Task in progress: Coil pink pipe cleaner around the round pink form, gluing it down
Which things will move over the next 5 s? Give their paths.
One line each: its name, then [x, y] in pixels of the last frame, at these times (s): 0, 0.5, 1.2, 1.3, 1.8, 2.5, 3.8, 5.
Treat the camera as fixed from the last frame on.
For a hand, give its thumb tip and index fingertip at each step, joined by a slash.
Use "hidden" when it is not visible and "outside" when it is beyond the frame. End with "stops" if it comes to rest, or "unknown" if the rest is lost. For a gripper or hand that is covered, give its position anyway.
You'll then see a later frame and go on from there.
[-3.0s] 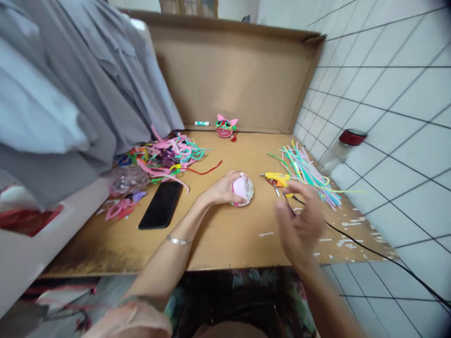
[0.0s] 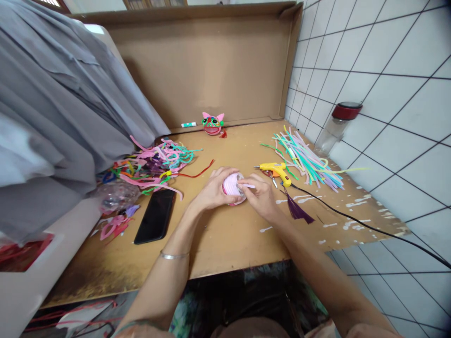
pink pipe cleaner: [246, 185] [247, 185] [247, 184] [247, 184] [247, 183] [243, 186] [238, 178] [238, 179]
right hand: [240, 185]/[235, 186] [241, 185]/[236, 185] [242, 184]/[237, 185] [241, 183]/[237, 185] [242, 182]/[237, 183] [243, 185]/[237, 183] [248, 180]/[237, 175] [249, 176]/[242, 176]

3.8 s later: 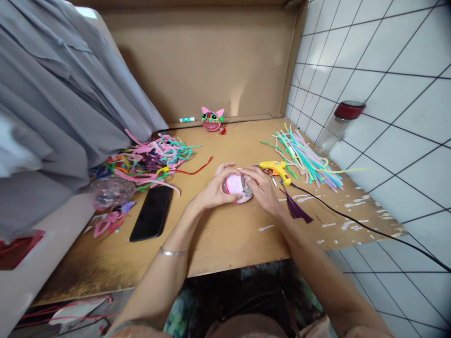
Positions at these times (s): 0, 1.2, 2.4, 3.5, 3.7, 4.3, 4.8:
round pink form: [237, 187] [237, 187] [236, 187] [219, 176] [224, 178] [224, 173] [232, 182]
pink pipe cleaner: [237, 176] [238, 177] [236, 176] [200, 156] [205, 156] [203, 153] [231, 163]
left hand: [242, 198]/[240, 177] [240, 199]/[239, 175] [239, 197]/[235, 173] [204, 169]/[219, 161] [207, 170]/[221, 164] [217, 165]/[222, 161] [236, 188]/[231, 167]
right hand: [248, 178]/[237, 173] [249, 174]/[241, 174] [248, 172]/[240, 175] [266, 164]/[252, 159] [248, 176]/[244, 160] [278, 163]/[276, 168] [285, 164]/[284, 163]

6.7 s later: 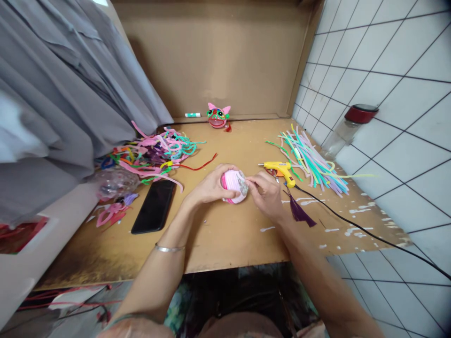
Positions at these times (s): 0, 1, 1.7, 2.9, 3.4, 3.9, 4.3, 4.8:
pink pipe cleaner: [247, 180] [247, 183] [246, 183] [240, 171] [239, 169] stops
yellow hot glue gun: [280, 169] [280, 169] [280, 169] [276, 165] [285, 159] [280, 160] [280, 163] [271, 159]
right hand: [249, 181]/[244, 184] [247, 183]/[241, 185] [247, 184]/[241, 185] [273, 170]/[289, 170] [281, 162]/[287, 168] [276, 165]/[284, 166] [277, 167]/[287, 165] [270, 167]/[279, 160]

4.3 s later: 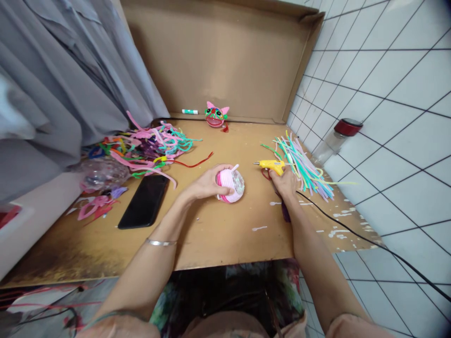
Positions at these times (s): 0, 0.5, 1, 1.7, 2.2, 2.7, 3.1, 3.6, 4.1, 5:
yellow hot glue gun: [274, 166] [266, 162] [261, 164] [260, 163] [259, 164] [260, 164] [260, 164] [261, 164] [261, 163] [276, 174]
right hand: [271, 170]/[280, 169] [265, 170]/[274, 163] [261, 172]/[268, 164] [260, 172]/[268, 165] [261, 172]/[268, 165] [261, 173]/[268, 166] [261, 173]/[268, 166] [262, 172]/[269, 166] [259, 170]/[267, 166] [260, 169]/[259, 161]

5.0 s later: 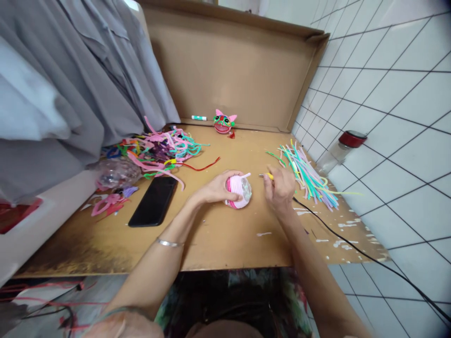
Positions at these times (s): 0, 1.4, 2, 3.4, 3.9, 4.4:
pink pipe cleaner: [245, 176] [244, 181] [244, 185] stops
left hand: [239, 198]/[241, 176] [237, 197]/[241, 177] [238, 197]/[242, 177] [240, 183]/[242, 178] stops
right hand: [266, 175]/[265, 167] [254, 190]/[243, 187] [251, 191]/[241, 188] [248, 192]/[240, 189] [245, 193]/[239, 189] [250, 185]/[245, 176]

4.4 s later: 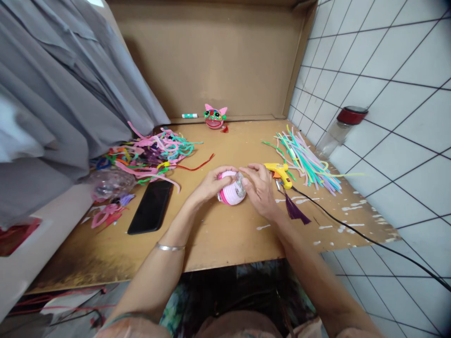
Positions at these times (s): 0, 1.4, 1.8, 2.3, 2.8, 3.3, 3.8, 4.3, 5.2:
right hand: [244, 180]/[238, 171] [244, 178]/[239, 173] [247, 178]/[244, 181] [240, 182]/[239, 178] [242, 179]/[235, 176] [241, 181]/[233, 176] [248, 175]/[243, 174] [247, 175]/[238, 172] [244, 177]/[234, 173]

